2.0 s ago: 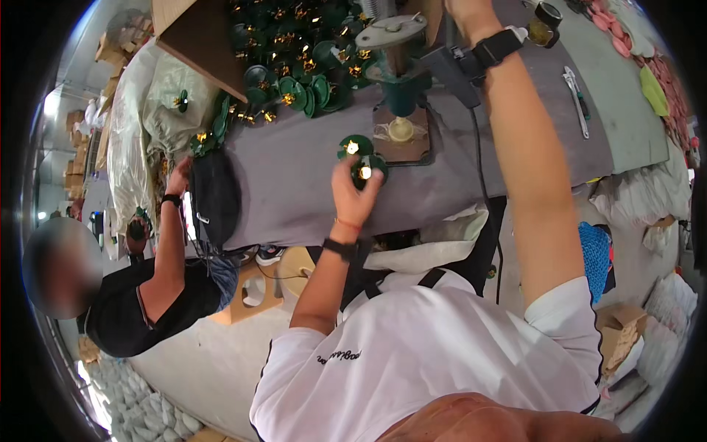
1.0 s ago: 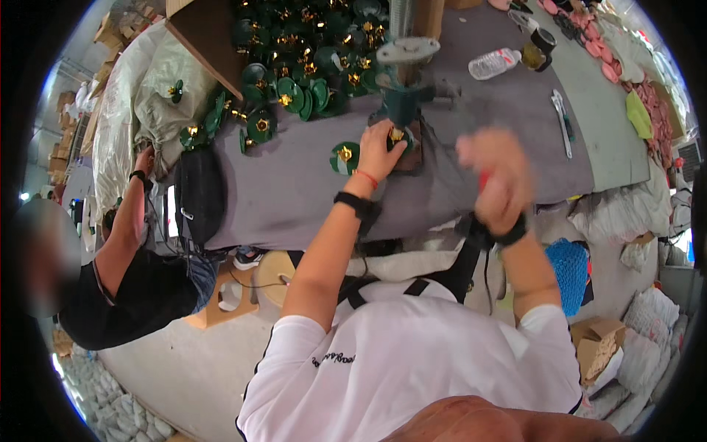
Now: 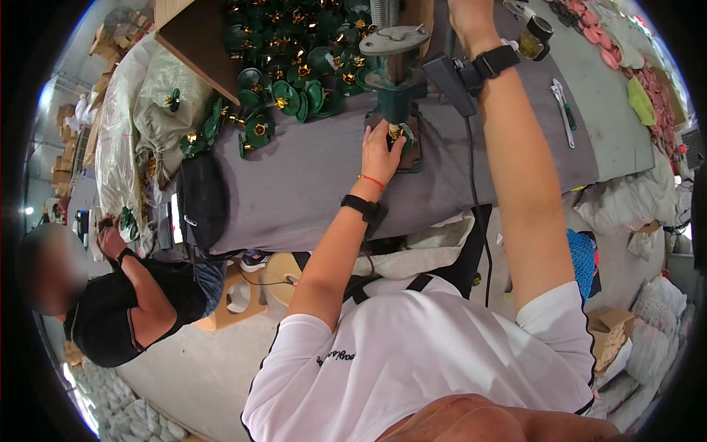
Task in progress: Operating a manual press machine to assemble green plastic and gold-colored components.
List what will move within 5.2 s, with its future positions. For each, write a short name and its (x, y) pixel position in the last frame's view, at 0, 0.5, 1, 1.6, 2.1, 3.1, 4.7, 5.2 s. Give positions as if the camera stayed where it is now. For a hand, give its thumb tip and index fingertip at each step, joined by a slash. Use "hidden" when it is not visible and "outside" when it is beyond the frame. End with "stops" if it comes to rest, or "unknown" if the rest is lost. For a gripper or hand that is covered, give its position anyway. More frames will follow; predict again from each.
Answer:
press lever with red knob: (459, 132) (455, 127) (431, 7) (451, 18) (448, 6) (448, 6) hidden hidden
green disc with gold cup: (397, 136) (399, 135) (381, 226) hidden hidden hidden hidden hidden
green disc with gold cup: hidden hidden hidden (305, 185) (305, 185) (305, 185) (305, 185) (348, 184)
heap of green and gold parts: (298, 53) (298, 53) (298, 53) (298, 53) (298, 53) (307, 58) (284, 119) (284, 119)
left hand: (403, 141)/(393, 119) (405, 140)/(389, 113) (387, 236)/(389, 218) (472, 422)/(542, 408) (314, 215)/(299, 194) (324, 242)/(318, 232) (310, 208)/(283, 198) (350, 191)/(340, 173)
right hand: outside (461, 200)/(460, 202) outside outside (473, 11)/(453, 14) outside (434, 15)/(430, 13) outside

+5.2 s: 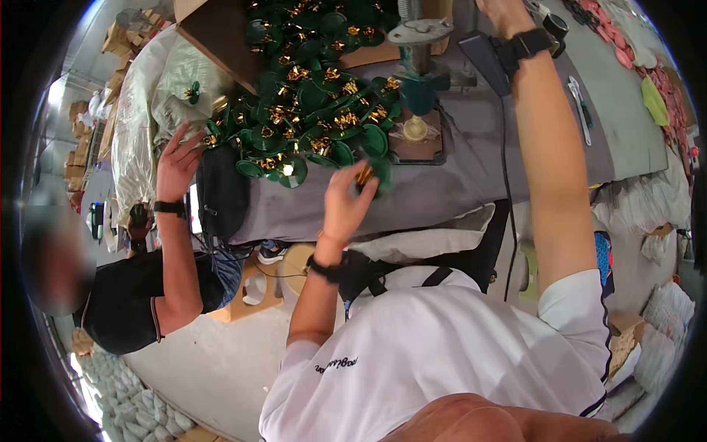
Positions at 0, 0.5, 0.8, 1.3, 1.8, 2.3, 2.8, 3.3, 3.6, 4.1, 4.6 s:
press lever with red knob: hidden (486, 48) (474, 127) hidden hidden hidden (465, 18) stops
green disc with gold cup: (371, 176) (416, 127) (418, 129) (408, 173) (407, 266) hidden hidden hidden hidden hidden hidden
white woven sack: (425, 240) (425, 240) (425, 240) (425, 240) (444, 253) (436, 253) (419, 256) (401, 254) (401, 258) (410, 254) (416, 259)
left hand: (372, 182)/(362, 164) (418, 136)/(402, 110) (426, 134)/(412, 116) (415, 178)/(405, 163) (422, 244)/(416, 242) (395, 269)/(383, 275) (372, 256)/(360, 235) (336, 246)/(328, 238) (327, 247)/(329, 240) (319, 260)/(316, 244) (324, 244)/(356, 217)
right hand: outside outside/(479, 20) (471, 193)/(469, 195) (457, 136)/(460, 112) (457, 283)/(441, 274) (454, 272)/(450, 263) (430, 256)/(429, 229) (436, 265)/(442, 252) (440, 261)/(444, 227) (449, 238)/(453, 218) (471, 163)/(479, 152)

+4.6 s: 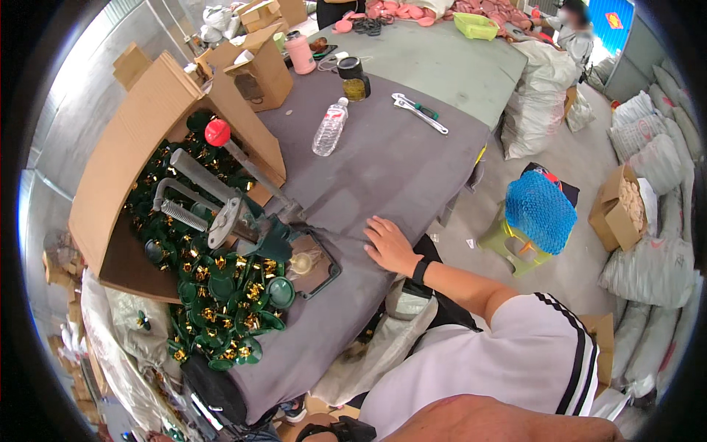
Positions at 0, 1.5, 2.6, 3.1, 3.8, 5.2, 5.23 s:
left hand: (281, 398)/(288, 369) (152, 411)/(148, 411) (162, 404)/(160, 401) (165, 404)/(162, 401) (381, 401)/(383, 377) (298, 330)/(279, 319) (297, 326)/(275, 316)
right hand: (365, 247)/(365, 233) (367, 248)/(367, 236) (368, 247)/(368, 237) (368, 248)/(368, 237) (370, 248)/(368, 237) (311, 234)/(294, 207) (315, 258)/(291, 238)

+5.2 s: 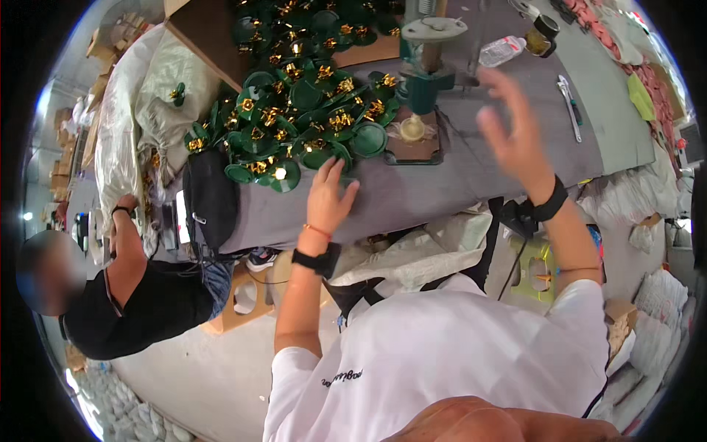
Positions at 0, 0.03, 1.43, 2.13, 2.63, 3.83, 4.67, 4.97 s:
press lever with red knob: (478, 33) (478, 33) (479, 34) (474, 136) hidden (486, 118) (492, 58) (481, 41)
green disc with gold cup: (337, 158) (337, 158) (392, 140) (413, 128) (417, 212) hidden hidden hidden
green disc with gold cup: hidden hidden hidden (345, 133) (345, 133) (411, 128) (420, 135) (412, 142)
left hand: (353, 187)/(341, 164) (355, 182)/(341, 158) (401, 146)/(385, 133) (420, 136)/(403, 117) (421, 193)/(416, 181) (418, 136)/(406, 118) (431, 141)/(418, 125) (422, 149)/(410, 136)
right hand: (488, 113)/(491, 80) (472, 135)/(470, 100) outside (467, 195)/(469, 196) outside (501, 157)/(493, 159) outside/(518, 1) outside

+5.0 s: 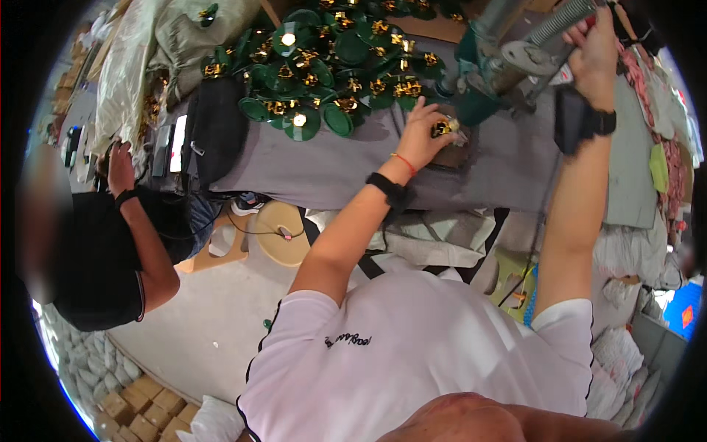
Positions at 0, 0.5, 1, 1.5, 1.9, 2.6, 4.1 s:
press lever with red knob: (558, 64) (553, 64) hidden hidden hidden (527, 157) hidden
green disc with gold cup: hidden hidden (352, 110) (328, 133) (442, 117) (445, 132) hidden
left hand: (452, 138)/(444, 121) (392, 236)/(377, 226) (346, 125)/(338, 105) (343, 137)/(329, 121) (445, 128)/(440, 110) (450, 142)/(444, 115) (428, 132)/(426, 120)

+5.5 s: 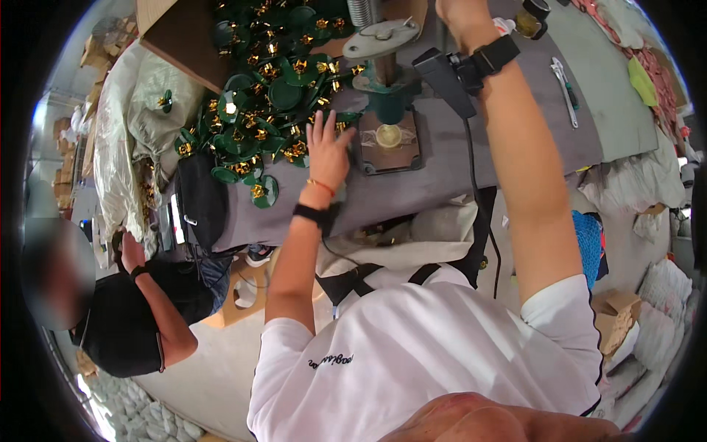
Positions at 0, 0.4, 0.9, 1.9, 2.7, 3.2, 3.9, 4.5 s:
green disc with gold cup: (342, 126) (374, 136) (389, 134) (393, 192) hidden hidden hidden hidden
green disc with gold cup: hidden hidden hidden hidden (287, 166) (287, 166) (287, 166) (393, 135)
left hand: (341, 144)/(350, 129) (383, 142)/(370, 127) (395, 140)/(385, 125) (393, 186)/(386, 169) (395, 138)/(383, 126) (404, 140)/(385, 119) (375, 217)/(365, 195) (397, 139)/(387, 121)
right hand: outside outside outside outside outside (456, 208)/(452, 205) outside outside

